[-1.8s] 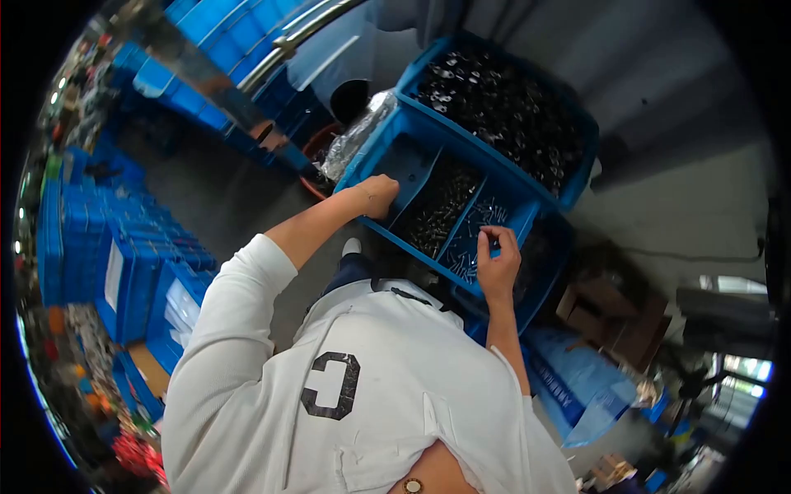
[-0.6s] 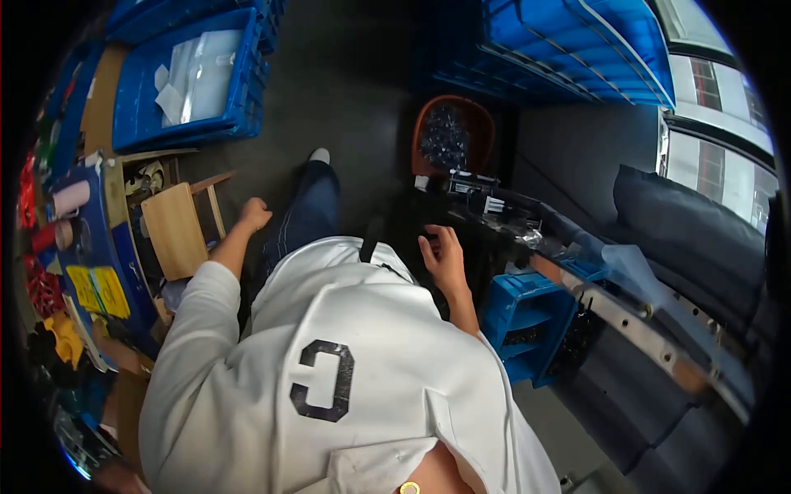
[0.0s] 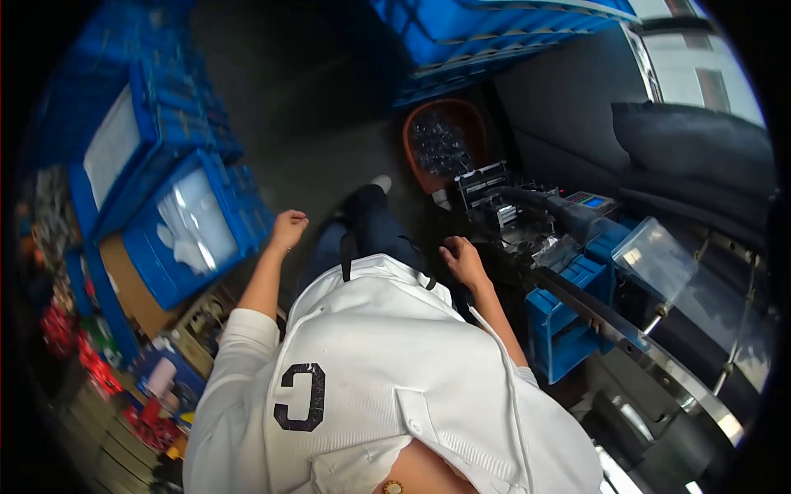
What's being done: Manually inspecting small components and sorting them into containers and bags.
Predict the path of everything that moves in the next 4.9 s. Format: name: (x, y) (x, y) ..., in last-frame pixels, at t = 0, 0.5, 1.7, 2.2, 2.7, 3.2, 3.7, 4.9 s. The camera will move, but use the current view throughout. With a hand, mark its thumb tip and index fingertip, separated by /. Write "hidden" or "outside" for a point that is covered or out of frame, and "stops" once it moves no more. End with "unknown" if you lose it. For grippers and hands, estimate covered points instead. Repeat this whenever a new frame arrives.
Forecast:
orange plastic scoop basin: (445, 144) (445, 144) (445, 144) (444, 152) (436, 146) (430, 156) (480, 154) (601, 282)
pile of small clear bags of parts: (440, 146) (440, 146) (440, 146) (441, 155) (435, 148) (429, 150) (472, 144) (577, 277)
left hand: (305, 221)/(303, 217) (376, 136)/(377, 131) (389, 141)/(390, 138) (444, 110)/(446, 109) (459, 113)/(473, 116) (441, 114)/(441, 109) (491, 101)/(490, 100) (591, 220)/(585, 222)
right hand: (442, 249)/(447, 242) (462, 208)/(467, 206) (314, 206)/(312, 208) (354, 164)/(347, 164) (407, 152)/(401, 154) (408, 189)/(402, 190) (431, 184)/(428, 180) (622, 329)/(620, 329)

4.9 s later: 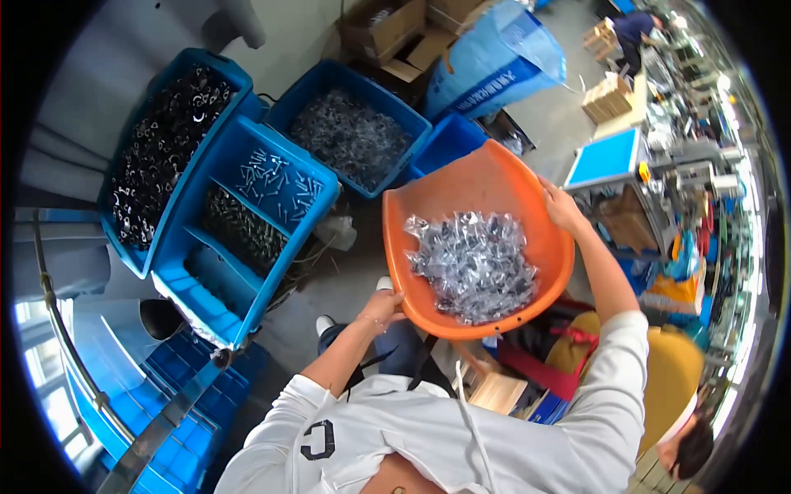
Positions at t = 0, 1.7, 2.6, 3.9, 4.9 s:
orange plastic scoop basin: (478, 241) (364, 361) (271, 317) (257, 300) (257, 300)
left hand: (401, 291)/(406, 295) (295, 370)/(301, 377) (317, 430)/(321, 428) (285, 431)/(283, 421) (336, 432)/(338, 428)
right hand: (544, 189)/(541, 178) (419, 319)/(423, 312) (298, 338)/(301, 340) outside outside

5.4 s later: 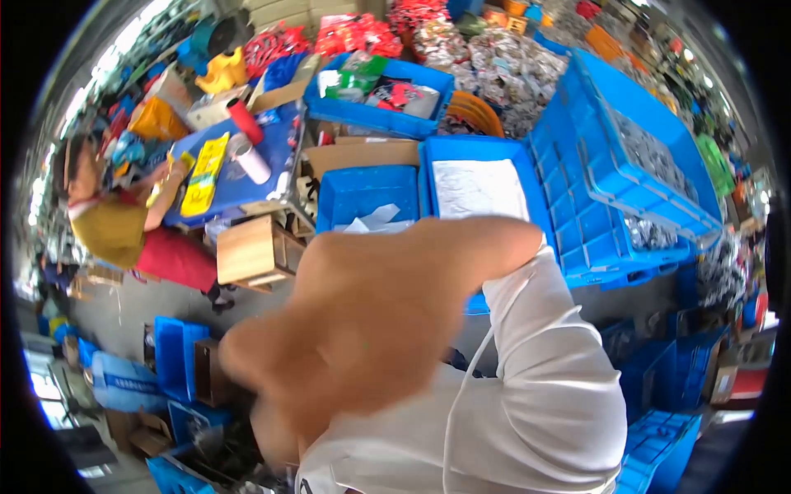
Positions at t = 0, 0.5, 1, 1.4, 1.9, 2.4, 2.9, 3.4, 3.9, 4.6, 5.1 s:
left hand: (334, 395)/(329, 388) (351, 366)/(350, 352) (354, 362)/(357, 354) (314, 299)/(336, 291) (275, 358)/(261, 346) (176, 352)/(184, 333) (204, 362)/(198, 360) (145, 363)/(147, 349) (173, 470)/(171, 471) outside outside
right hand: (323, 391)/(286, 388) (466, 345)/(467, 337) (371, 359)/(367, 339) (345, 294)/(337, 300) (236, 320)/(234, 347) (206, 332)/(213, 340) (158, 332)/(159, 358) (147, 374)/(153, 378) (163, 433)/(163, 435) (185, 473)/(189, 478) (166, 474)/(171, 478)

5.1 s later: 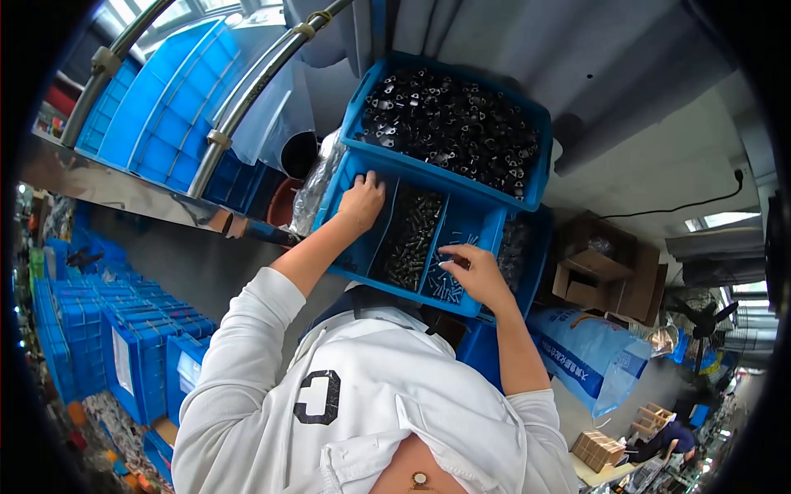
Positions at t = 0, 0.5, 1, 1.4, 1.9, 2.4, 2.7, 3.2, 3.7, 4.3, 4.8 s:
handful of small black metal parts: hidden hidden hidden hidden (476, 244) (440, 275) (429, 301) (404, 397) hidden hidden hidden
left hand: (371, 200)/(373, 193) (371, 204)/(371, 201) (367, 197)/(371, 192) (353, 199)/(363, 191) (357, 205)/(365, 202) (413, 246)/(408, 241) (406, 240)/(401, 229) (399, 402)/(405, 397) (317, 456)/(323, 458) (270, 471)/(271, 475) (282, 476)/(284, 481)
right hand: (448, 263)/(445, 252) (468, 224)/(467, 216) (485, 115)/(486, 118) (482, 112)/(484, 112) (486, 228)/(476, 236) (448, 258)/(440, 264) (439, 284)/(431, 291) (421, 390)/(409, 385) (339, 449)/(339, 445) (279, 478)/(278, 479) (293, 480)/(294, 479)

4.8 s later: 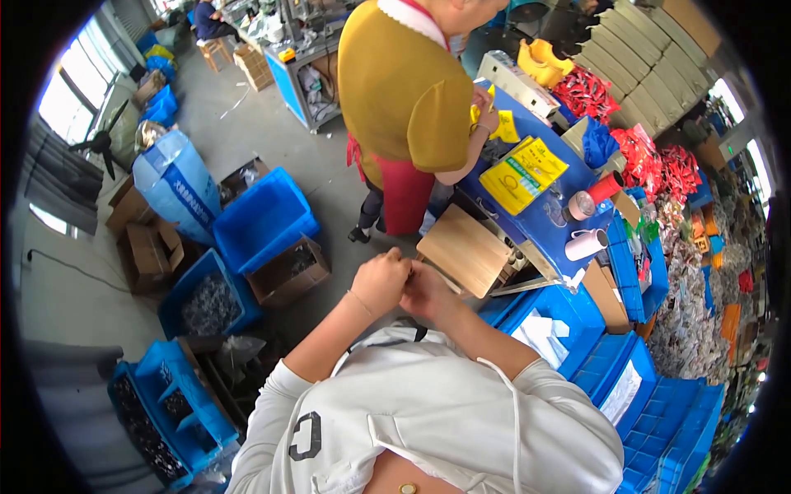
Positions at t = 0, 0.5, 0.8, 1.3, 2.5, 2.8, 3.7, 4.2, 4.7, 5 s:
handful of small black metal parts: hidden (395, 273) (390, 277) hidden (421, 289) (411, 274) (445, 277) (471, 308) (471, 301) (456, 290)
left hand: (399, 279)/(402, 272) (387, 281)/(390, 266) (386, 287)/(389, 268) (410, 299)/(421, 275) (492, 340)/(485, 327) (379, 291)/(376, 281) (446, 293)/(447, 290) (475, 319)/(484, 316) (469, 308)/(483, 302) (457, 299)/(472, 293)
right hand: (405, 259)/(398, 262) (400, 252)/(385, 260) (393, 258)/(378, 264) (398, 262)/(387, 269) (415, 273)/(409, 279) (412, 258)/(402, 261) (444, 264)/(439, 264) (485, 301)/(479, 297) (486, 293)/(475, 287) (473, 278)/(462, 274)

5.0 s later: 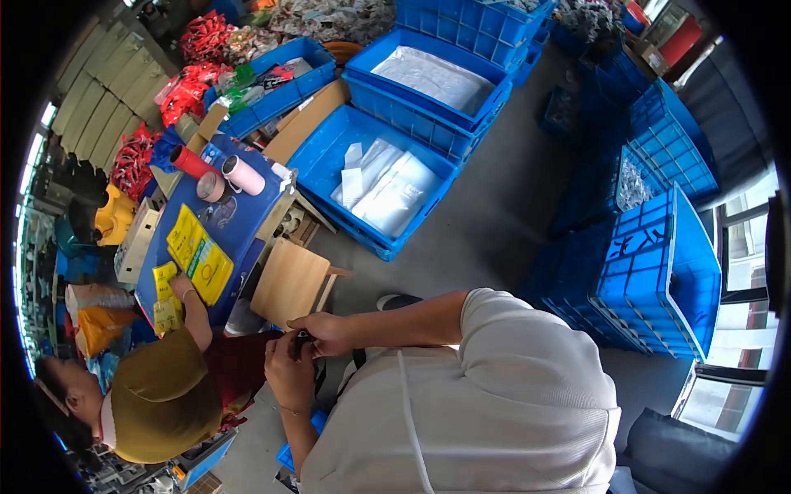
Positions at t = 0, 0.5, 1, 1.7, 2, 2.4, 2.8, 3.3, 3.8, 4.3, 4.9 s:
handful of small black metal parts: (300, 342) (302, 354) hidden hidden hidden hidden hidden hidden outside (568, 481) hidden
left hand: (306, 346)/(295, 332) (303, 357)/(295, 348) (314, 352)/(306, 344) (313, 356)/(306, 351) (307, 359)/(302, 357) (304, 366)/(298, 363) (300, 368)/(298, 364) (336, 426)/(332, 430) outside (516, 463)/(519, 467) (524, 431)/(550, 448)
right hand: (288, 322)/(287, 335) (287, 333)/(286, 349) (303, 336)/(301, 345) (295, 337)/(295, 348) (292, 342)/(291, 352) (286, 345)/(289, 357) unknown

